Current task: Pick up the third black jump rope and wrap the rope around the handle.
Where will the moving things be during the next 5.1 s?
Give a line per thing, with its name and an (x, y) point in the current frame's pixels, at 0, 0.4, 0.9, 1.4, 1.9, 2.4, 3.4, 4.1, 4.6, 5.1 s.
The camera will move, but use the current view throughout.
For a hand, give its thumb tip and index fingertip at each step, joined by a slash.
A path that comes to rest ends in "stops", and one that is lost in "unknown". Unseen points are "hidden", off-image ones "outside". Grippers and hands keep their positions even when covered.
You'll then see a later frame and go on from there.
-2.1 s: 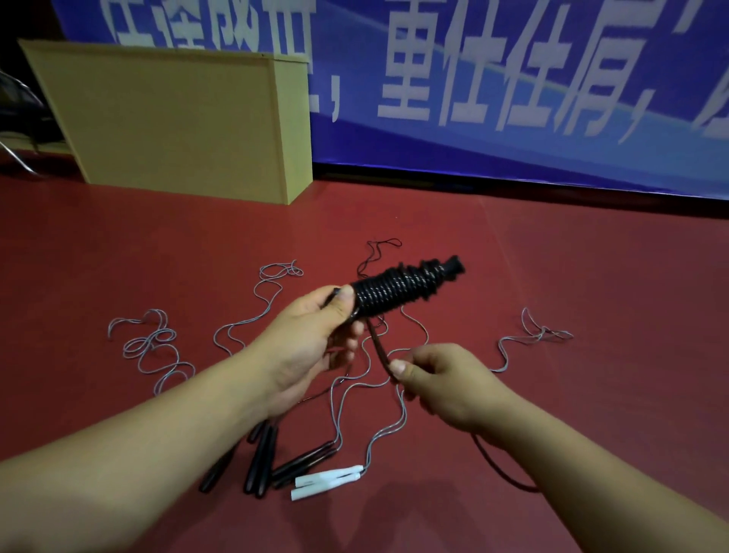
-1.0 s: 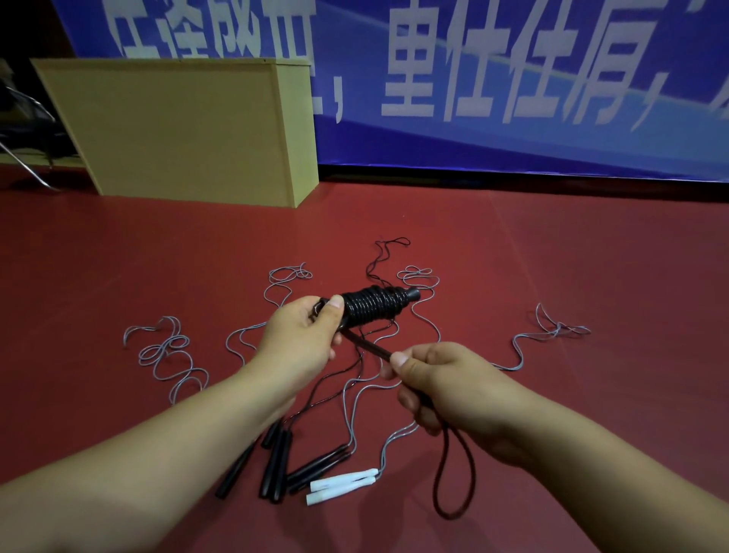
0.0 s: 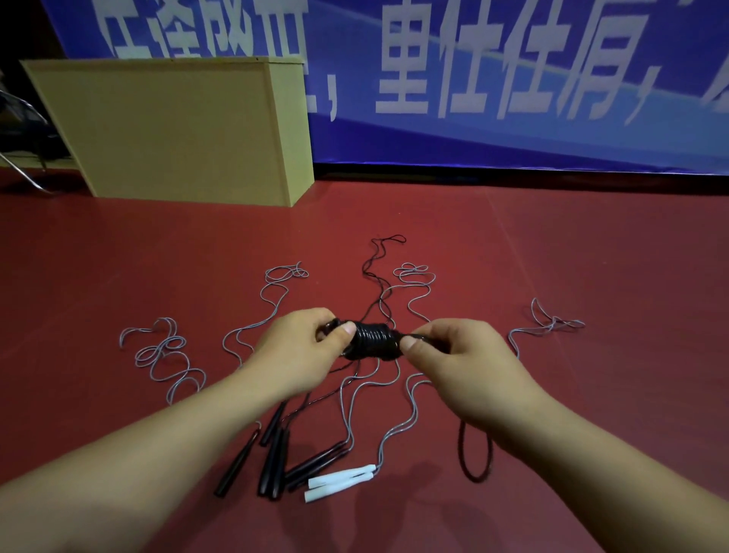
black jump rope: (376, 341) (424, 409) (422, 365) (367, 338) (369, 325) (375, 345) (387, 346) (368, 335) (360, 345) (368, 351)
left hand: (348, 321)/(329, 345) (400, 374)/(378, 394) (376, 301)/(377, 298) (358, 271)/(410, 319) (405, 343)/(395, 319) (410, 343)/(386, 299) (373, 289)/(417, 321) (424, 354)/(394, 320) (374, 309)/(387, 319) (379, 315)/(394, 318)
right hand: (404, 338)/(406, 355) (416, 341)/(424, 353) (416, 323)/(417, 340) (388, 306)/(376, 323) (410, 316)/(395, 329) (413, 325)/(413, 337) (400, 329)/(403, 336) (411, 337)/(435, 367) (437, 309)/(437, 333) (432, 295)/(437, 321)

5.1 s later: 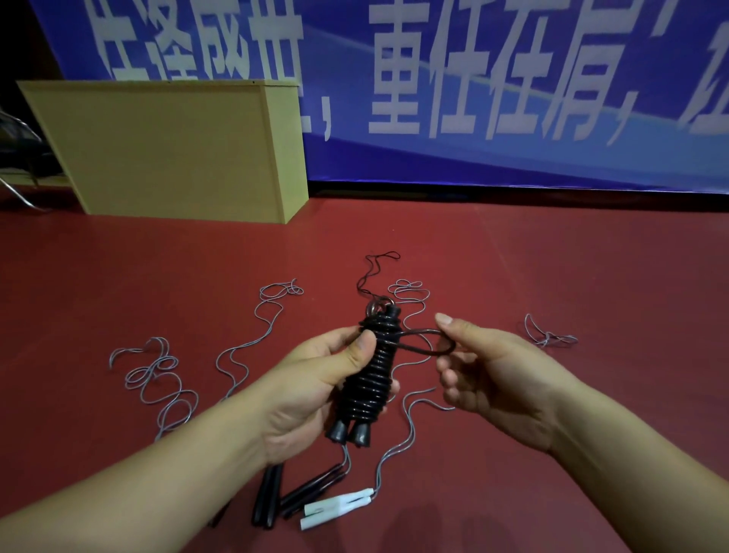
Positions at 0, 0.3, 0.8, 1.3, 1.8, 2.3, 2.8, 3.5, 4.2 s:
black jump rope: (369, 376) (380, 377) (366, 389) (380, 347) (389, 350) (388, 352) (382, 357) stops
left hand: (379, 340)/(394, 342) (382, 343)/(417, 352) (385, 324)/(401, 351) (399, 337)/(392, 344) (409, 357)/(403, 343) (412, 355)/(404, 350) (405, 361)/(402, 350) (420, 374)/(407, 353) (406, 365)/(389, 364)
right hand: (432, 320)/(436, 346) (431, 317)/(434, 343) (413, 343)/(423, 321) (423, 337)/(406, 322) (425, 337)/(414, 328) (419, 344)/(409, 335) (410, 352)/(407, 346) (420, 325)/(411, 336) (418, 335)/(412, 358)

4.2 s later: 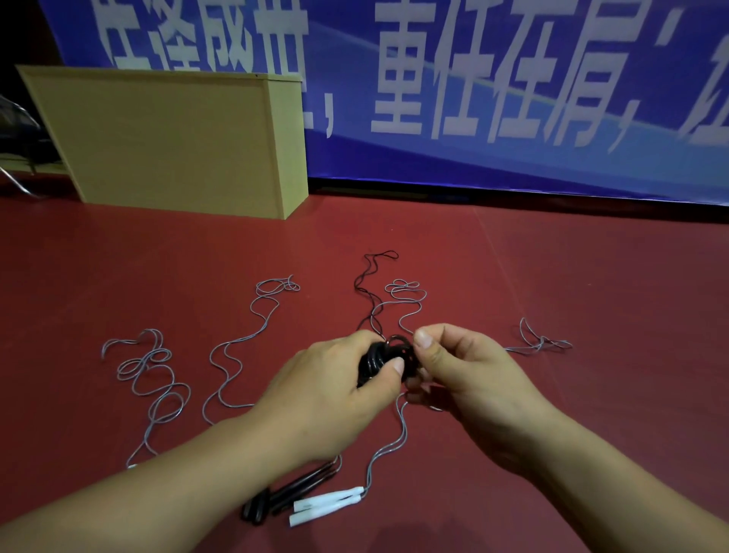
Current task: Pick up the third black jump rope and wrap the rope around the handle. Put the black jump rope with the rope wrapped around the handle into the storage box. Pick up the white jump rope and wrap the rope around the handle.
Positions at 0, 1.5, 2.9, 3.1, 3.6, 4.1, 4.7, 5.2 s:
black jump rope: (380, 359) outside hidden hidden hidden hidden hidden hidden
white-handled jump rope with grey cord: (326, 505) (326, 505) (326, 505) (326, 505) (326, 505) (326, 521) (344, 413) (365, 355)
left hand: (400, 364)/(383, 363) (63, 513)/outside (207, 444)/(196, 457) (301, 392)/(285, 412) (339, 464)/(324, 466) (355, 504)/(347, 501) (385, 397)/(384, 405) (366, 371)/(376, 355)
right hand: (413, 334)/(406, 357) (100, 480)/(127, 498) (204, 429)/(210, 461) (299, 385)/(311, 408) (376, 460)/(407, 475) (390, 501)/(395, 512) (399, 354)/(402, 414) (461, 300)/(430, 330)

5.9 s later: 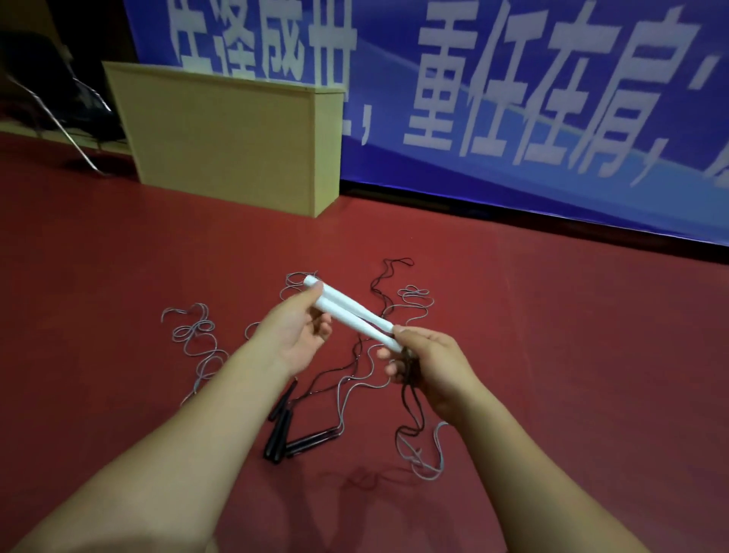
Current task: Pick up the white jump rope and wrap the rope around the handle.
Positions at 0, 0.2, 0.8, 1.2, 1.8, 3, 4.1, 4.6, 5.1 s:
white-handled jump rope with grey cord: (353, 312) (346, 302) (335, 308) (334, 308) (315, 305) (355, 350) (350, 360) (337, 313) (319, 309)
left hand: (325, 286)/(328, 293) (310, 271)/(316, 278) (341, 302)/(353, 303) (346, 305)/(352, 303) (315, 318)/(317, 317) (358, 358)/(364, 363) (346, 349)/(349, 378) (334, 321)/(339, 329) (316, 317)/(321, 323)
right hand: (392, 332)/(381, 336) (383, 330)/(372, 331) (373, 345)/(362, 351) (358, 339)/(345, 347) (389, 364)/(397, 369) (382, 327)/(376, 338) (413, 328)/(415, 329) (386, 331)/(382, 342) (380, 334)/(384, 340)

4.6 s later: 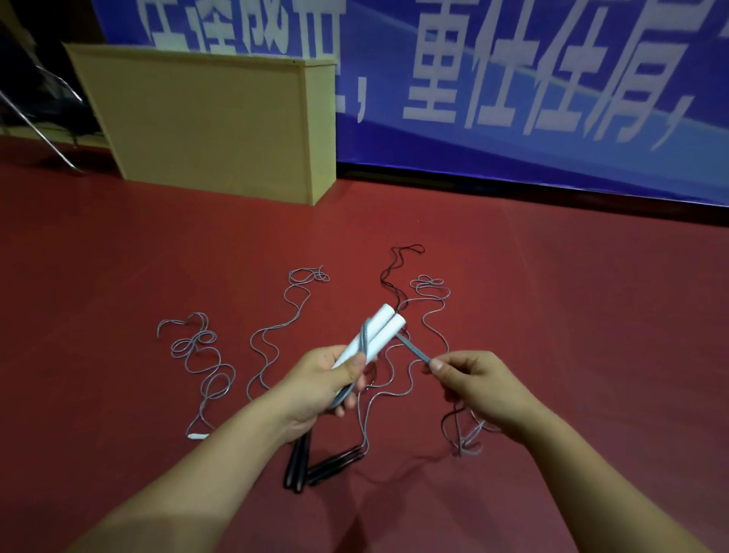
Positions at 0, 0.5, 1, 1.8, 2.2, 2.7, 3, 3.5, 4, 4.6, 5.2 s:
white-handled jump rope with grey cord: (367, 343) (343, 338) (365, 371) (369, 366) (398, 412) (404, 377) (361, 336) (346, 330) (374, 380) (404, 407) (371, 341)
left hand: (366, 356)/(372, 364) (340, 349)/(347, 356) (357, 387)/(358, 397) (360, 380)/(353, 393) (391, 423)/(386, 430) (395, 393)/(390, 405) (359, 344)/(367, 355) (345, 341)/(349, 357) (371, 388)/(354, 394) (394, 420)/(386, 421) (368, 343)/(368, 358)
right hand: (429, 363)/(425, 376) (423, 368)/(429, 375) (431, 358)/(426, 375) (429, 356)/(426, 370) (433, 355)/(437, 376) (434, 368)/(436, 377) (407, 388)/(395, 372) (404, 374)/(419, 391) (419, 374)/(411, 382) (435, 362)/(447, 369) (404, 366)/(408, 387)

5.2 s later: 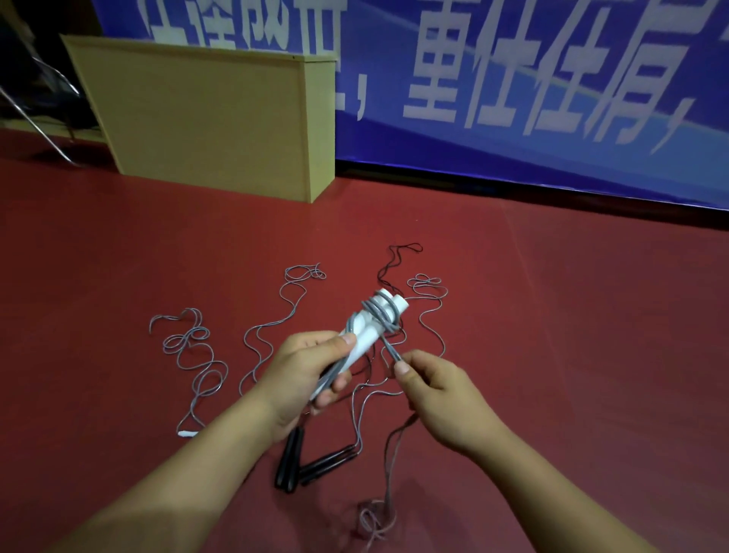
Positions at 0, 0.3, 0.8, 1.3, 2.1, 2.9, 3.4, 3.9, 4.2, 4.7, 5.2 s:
white-handled jump rope with grey cord: (362, 336) (354, 340) (339, 336) (350, 362) (397, 423) (395, 370) (364, 333) (347, 324) (352, 328) (360, 336) (383, 383)
left hand: (358, 338)/(359, 353) (348, 344)/(346, 370) (334, 339)/(327, 360) (347, 366)/(329, 377) (395, 431)/(380, 429) (377, 378)/(389, 391) (359, 341)/(369, 347) (344, 333)/(354, 336) (349, 336)/(359, 340) (355, 346)/(358, 338) (377, 391)/(375, 388)
right hand: (396, 363)/(400, 384) (390, 372)/(395, 392) (387, 385)/(396, 404) (391, 376)/(399, 393) (421, 368)/(420, 378) (434, 360)/(436, 371) (396, 377)/(398, 367) (411, 363)/(412, 373) (406, 376)/(407, 395) (397, 388)/(398, 397) (419, 357)/(422, 370)

